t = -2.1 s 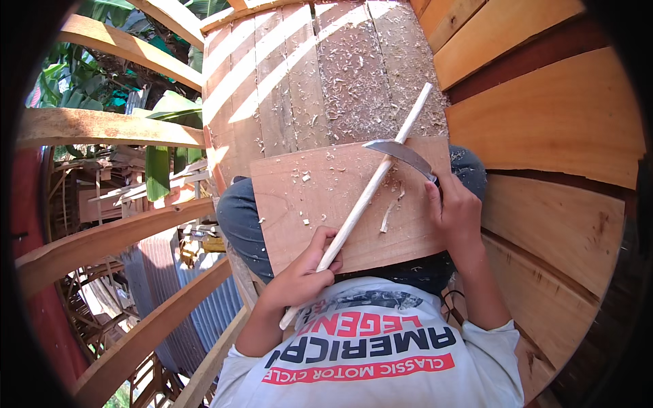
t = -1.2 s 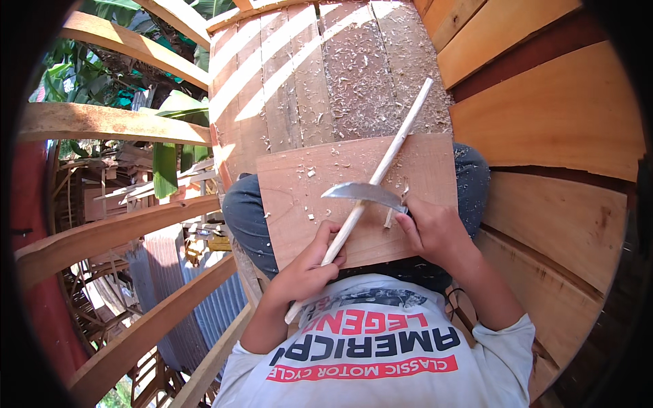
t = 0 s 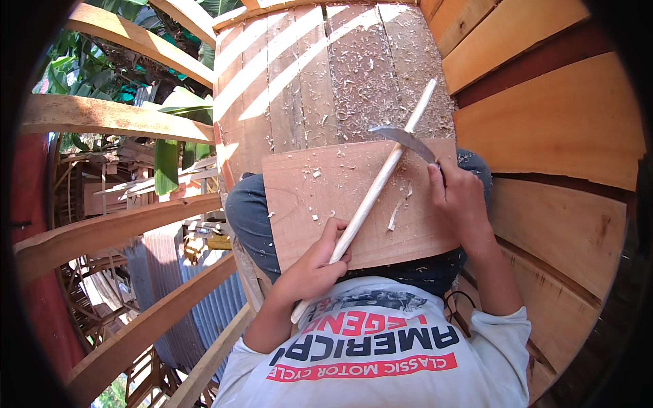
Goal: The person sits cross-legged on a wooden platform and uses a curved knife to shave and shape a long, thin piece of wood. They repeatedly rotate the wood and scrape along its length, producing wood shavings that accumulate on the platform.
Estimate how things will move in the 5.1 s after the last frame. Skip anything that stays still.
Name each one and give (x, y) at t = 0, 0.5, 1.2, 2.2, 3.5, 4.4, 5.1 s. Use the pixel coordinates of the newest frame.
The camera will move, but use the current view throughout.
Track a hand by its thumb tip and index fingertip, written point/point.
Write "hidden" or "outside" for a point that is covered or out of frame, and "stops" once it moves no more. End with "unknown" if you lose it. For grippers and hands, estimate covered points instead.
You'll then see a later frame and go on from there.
curved knife: (412, 142) (418, 136) (413, 135) (388, 169) (420, 123) (385, 168) (414, 135)
left hand: (341, 269)/(353, 233) (344, 266)/(354, 230) (342, 266)/(352, 232) (345, 265)/(355, 228) (351, 261)/(358, 232) (353, 253)/(361, 222) (345, 268)/(356, 233)
right hand: (431, 167)/(437, 175) (437, 159)/(446, 172) (418, 180)/(427, 184) (411, 193)/(422, 196) (427, 157)/(437, 163) (414, 167)/(430, 170) (441, 145)/(455, 152)

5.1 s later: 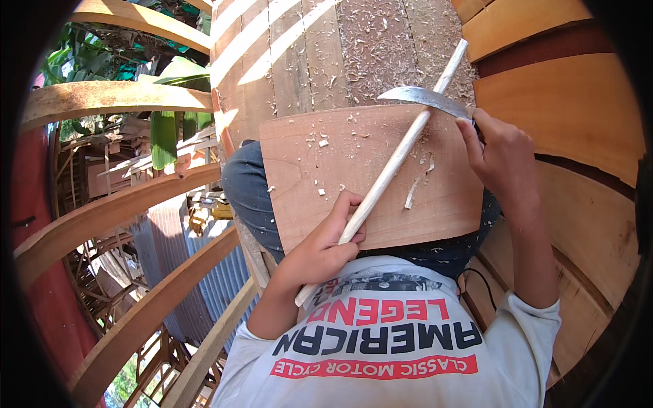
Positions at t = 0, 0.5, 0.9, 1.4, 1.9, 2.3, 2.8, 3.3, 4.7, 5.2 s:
long pale wooden stick: (390, 169) (394, 170) (396, 170) (391, 161) (430, 124) (460, 144) (473, 136) (474, 106) (401, 84) (471, 68)
curved knife: (435, 100) (403, 144) (469, 82) (433, 121) (413, 157) (456, 150) (521, 121) (498, 135) (480, 110) (464, 165)
left hand: (355, 250)/(367, 209) (359, 244)/(374, 201) (359, 248)/(374, 206) (367, 235)/(374, 202) (404, 217)/(411, 179) (424, 245)/(430, 189) (442, 236)/(452, 202) (437, 232)/(433, 233) (393, 237)/(387, 226) (447, 247)/(442, 239)
right hand: (465, 113)/(481, 123) (444, 139)/(464, 152) (472, 119)/(486, 133) (457, 143)/(466, 151) (418, 181)/(427, 186) (468, 153)/(482, 158) (467, 151)/(456, 149) (489, 158)/(467, 174) (490, 134)/(484, 159) (467, 186)/(457, 193)

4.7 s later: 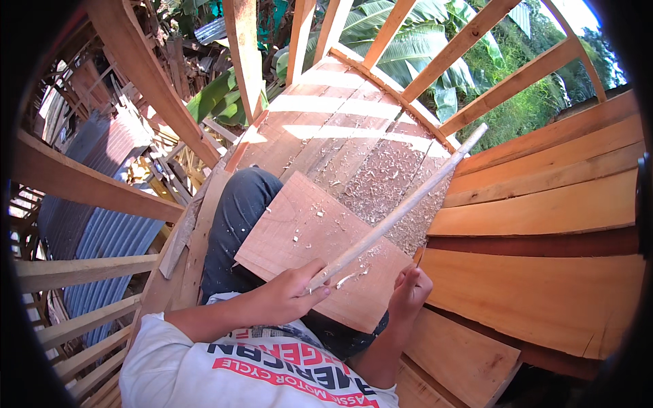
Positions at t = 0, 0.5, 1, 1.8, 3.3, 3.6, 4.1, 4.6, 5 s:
long pale wooden stick: (393, 218) (431, 231) (421, 249) (417, 253) (378, 243) (373, 245) (359, 249) (365, 273) (376, 236)
curved knife: (418, 257) (391, 281) (406, 270) (458, 253) (357, 284) (359, 284) (350, 289) (432, 267) (353, 279)
left hand: (330, 292)/(327, 285) (365, 310)/(360, 308) (345, 317)/(347, 304) (334, 323)/(333, 309) (321, 299)/(316, 278) (317, 299)/(313, 277) (304, 309)/(300, 290) (297, 329)/(295, 307) (309, 300)/(317, 275)
right hand: (417, 269)/(402, 287) (388, 289)/(373, 298) (416, 270)/(412, 286) (444, 266)/(432, 286) (369, 298)/(372, 303) (377, 296)/(380, 295) (367, 302)/(370, 301) (424, 285)/(423, 291) (371, 288)/(373, 291)

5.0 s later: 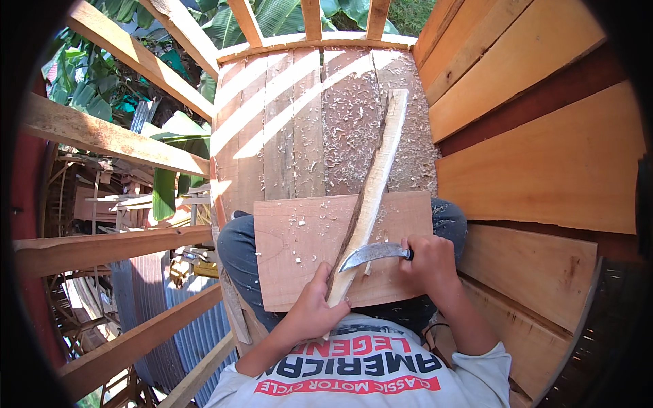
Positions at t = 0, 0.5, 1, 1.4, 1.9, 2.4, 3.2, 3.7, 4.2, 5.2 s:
long pale wooden stick: (372, 199) (379, 195) (393, 185) (388, 177) (397, 189) (381, 182) (367, 184) (368, 185) (362, 197) (372, 195)
curved knife: (382, 251) (467, 174) (438, 198) (403, 222) (415, 214) (402, 204) (354, 245) (342, 270) (340, 284) (351, 272)
left hand: (349, 304)/(343, 275) (340, 331)/(337, 306) (344, 333)/(342, 303) (345, 324)/(340, 295) (344, 322)/(337, 294) (332, 313)/(327, 287) (334, 316)/(342, 265) (319, 325)/(322, 293) (312, 329)/(317, 291) (314, 329)/(321, 292)
right hand: (404, 249)/(408, 249) (463, 195)/(467, 208) (446, 205)/(452, 214) (419, 232)/(426, 240) (419, 219)/(427, 233) (401, 226)/(412, 230) (397, 258)/(398, 237) (394, 240)/(395, 220) (388, 251)/(395, 237) (394, 259)/(400, 246)

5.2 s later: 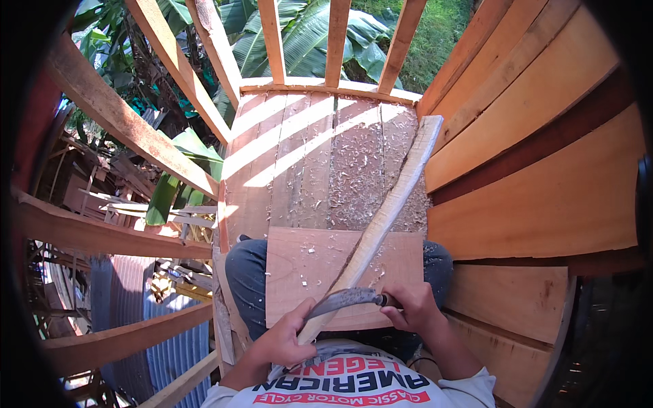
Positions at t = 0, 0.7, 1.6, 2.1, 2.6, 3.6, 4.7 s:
long pale wooden stick: (375, 231) (387, 233) (385, 222) (374, 210) (335, 264) (325, 274) (283, 226)
curved knife: (353, 296) (359, 292) (395, 241) (395, 234) (340, 284) (370, 272) (442, 263)
rectangular plywood board: (345, 279) (345, 279) (345, 279) (345, 279) (345, 279) (345, 279) (345, 294)
left hand: (315, 345)/(323, 313) (312, 348)/(321, 320) (319, 344)/(328, 323) (304, 315)/(303, 293) (268, 340)/(272, 320) (268, 340)/(259, 332) (266, 328)/(258, 319)
right hand: (391, 286)/(397, 275) (406, 263)/(415, 256) (399, 275)/(398, 277) (398, 268)/(406, 264) (376, 287)/(387, 283) (400, 281)/(412, 290) (429, 283)/(427, 292)

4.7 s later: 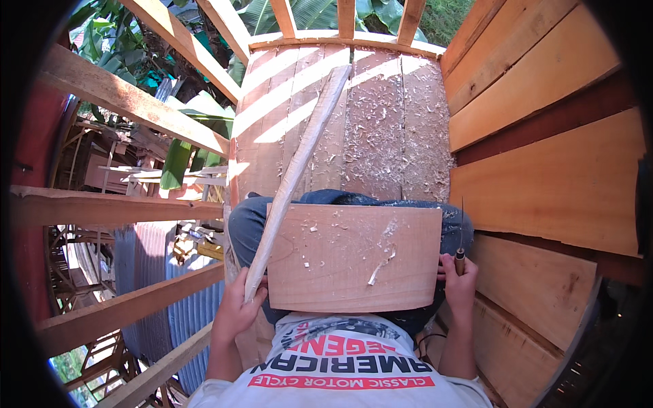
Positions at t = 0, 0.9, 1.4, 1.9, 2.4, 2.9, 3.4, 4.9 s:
long pale wooden stick: (290, 182) (371, 200) (369, 189) (368, 186) (370, 170) (381, 175) (380, 168) (395, 160)
curved knife: (462, 233) (363, 242) (362, 232) (342, 255) (344, 250) (346, 228) (326, 266) (475, 176)
left hand: (267, 290)/(261, 281) (292, 301)/(284, 283) (296, 299)/(288, 281) (295, 300)/(288, 279) (290, 292)/(282, 273) (296, 290)/(288, 271) (299, 290)/(291, 271) (328, 295)/(320, 283)
right hand: (446, 254)/(444, 264) (383, 258)/(404, 248) (387, 247)/(405, 241) (382, 245)/(400, 240) (377, 247)/(398, 238) (384, 234)/(399, 221) (366, 257)/(381, 250) (446, 215)/(445, 228)

